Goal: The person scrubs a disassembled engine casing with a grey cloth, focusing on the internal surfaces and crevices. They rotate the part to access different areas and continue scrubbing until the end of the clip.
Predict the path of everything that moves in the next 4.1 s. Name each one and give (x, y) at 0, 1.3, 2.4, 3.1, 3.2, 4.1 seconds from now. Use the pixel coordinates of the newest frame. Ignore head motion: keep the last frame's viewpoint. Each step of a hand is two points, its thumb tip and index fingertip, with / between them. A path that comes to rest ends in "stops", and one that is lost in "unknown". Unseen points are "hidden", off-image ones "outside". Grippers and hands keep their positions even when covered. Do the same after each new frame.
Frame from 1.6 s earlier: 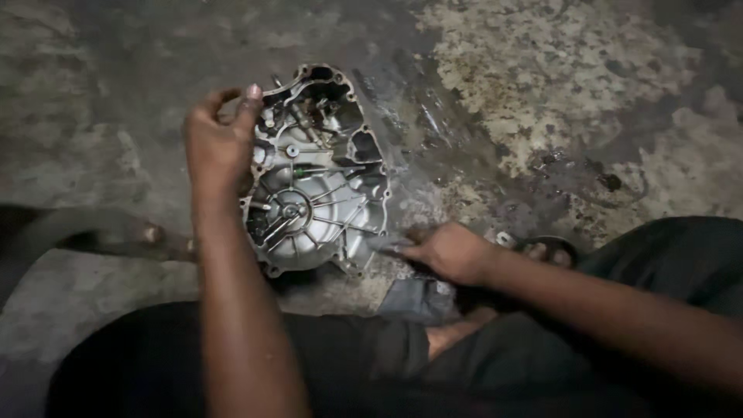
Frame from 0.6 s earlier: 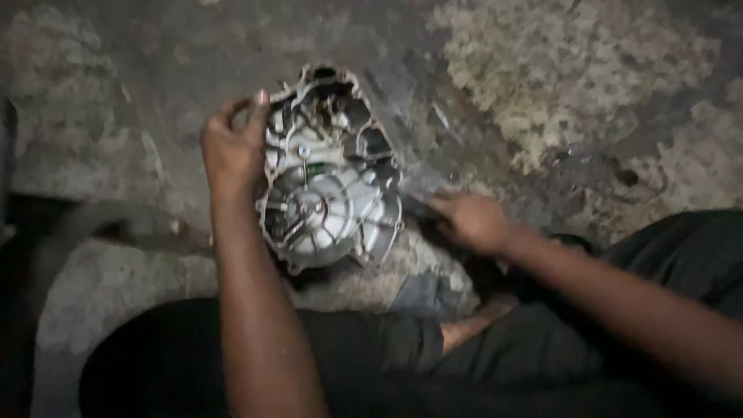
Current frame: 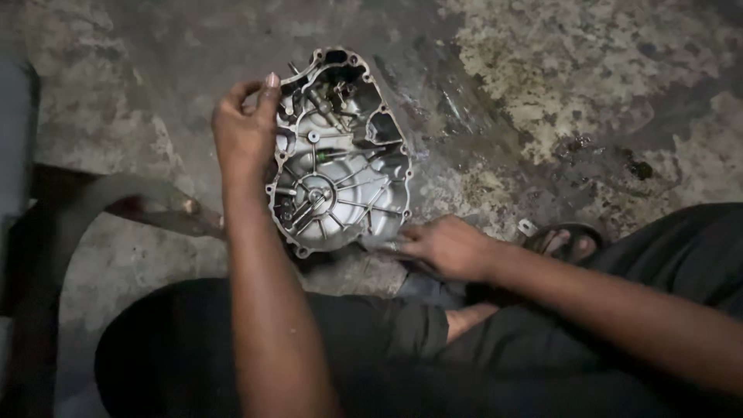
silver metal engine casing: (337, 156) (341, 156) (354, 119) stops
narrow grey scrubbing cloth tool: (392, 247) (406, 239) (430, 203) (383, 195) (383, 202) (373, 224)
left hand: (276, 84)/(263, 91) (274, 81)/(252, 76) (268, 82)/(256, 96) stops
right hand: (422, 266)/(405, 256) (430, 261)/(401, 229) (439, 238)/(428, 187) (392, 227)/(386, 174) (394, 231)/(384, 179) (395, 249)/(383, 214)

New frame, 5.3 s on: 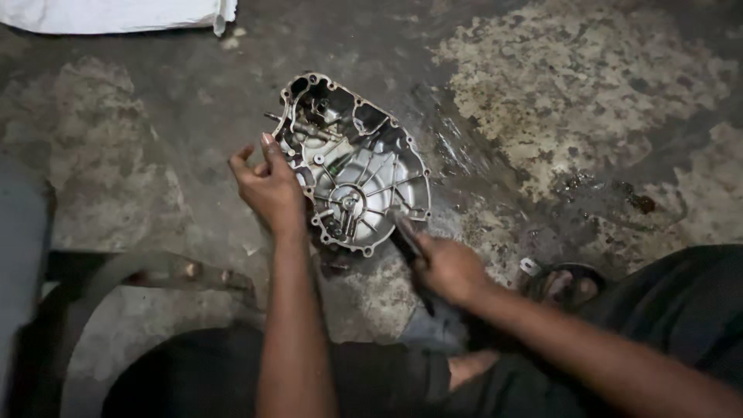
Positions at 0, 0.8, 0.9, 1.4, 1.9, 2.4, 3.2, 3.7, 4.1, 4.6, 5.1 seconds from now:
narrow grey scrubbing cloth tool: (409, 238) (363, 261) (354, 250) (346, 258) (337, 240) (343, 222) (346, 216) (348, 233) (329, 186) (323, 190) (293, 163)
left hand: (268, 135)/(253, 145) (267, 136)/(253, 145) (268, 135)/(254, 146) (237, 153)/(258, 149) (232, 149)/(253, 149) (248, 143)/(252, 148) (250, 135)/(258, 133) (247, 134)/(258, 133) (249, 134)/(259, 135) (229, 144)/(262, 142) (228, 150)/(261, 146)
right hand: (415, 276)/(406, 242) (379, 291)/(365, 254) (371, 287)/(352, 239) (359, 295)/(355, 267) (352, 276)/(351, 251) (369, 254)/(346, 228) (380, 228)/(344, 224) (378, 246)/(362, 238) (360, 219)/(329, 190) (360, 202)/(323, 194) (332, 179)/(287, 157)

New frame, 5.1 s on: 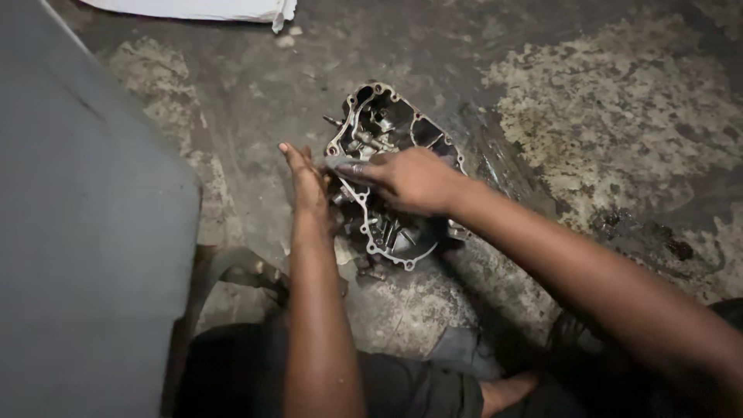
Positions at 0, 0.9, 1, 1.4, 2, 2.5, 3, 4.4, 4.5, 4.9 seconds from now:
narrow grey scrubbing cloth tool: (352, 170) (381, 169) (375, 166) (374, 152) (351, 139) (373, 123) (363, 129) (400, 104) (413, 110) (397, 109)
left hand: (283, 148)/(308, 146) (301, 136)/(319, 141) (303, 137)/(322, 140) (302, 138)/(317, 140) (300, 143)/(328, 142) (303, 142)/(333, 142) (306, 144)/(317, 144) stops
right hand: (388, 189)/(347, 162) (405, 199)/(379, 170) (402, 194)/(376, 167) (393, 195)/(379, 164) (379, 178)/(357, 150) (400, 154)/(369, 127) (384, 157)/(355, 120) (408, 139)/(409, 121) (415, 136)/(419, 123) (403, 134)/(408, 131)

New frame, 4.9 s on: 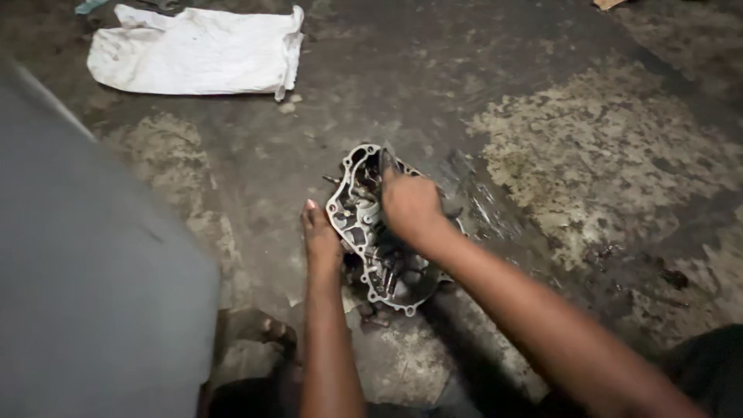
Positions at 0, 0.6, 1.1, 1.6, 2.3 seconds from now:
narrow grey scrubbing cloth tool: (387, 166) (386, 162) (448, 195) (459, 208) (422, 190)
right hand: (394, 188)/(398, 184) (397, 185)/(392, 154) (445, 220)/(449, 207) (468, 231)/(462, 215) (444, 216)/(421, 185)

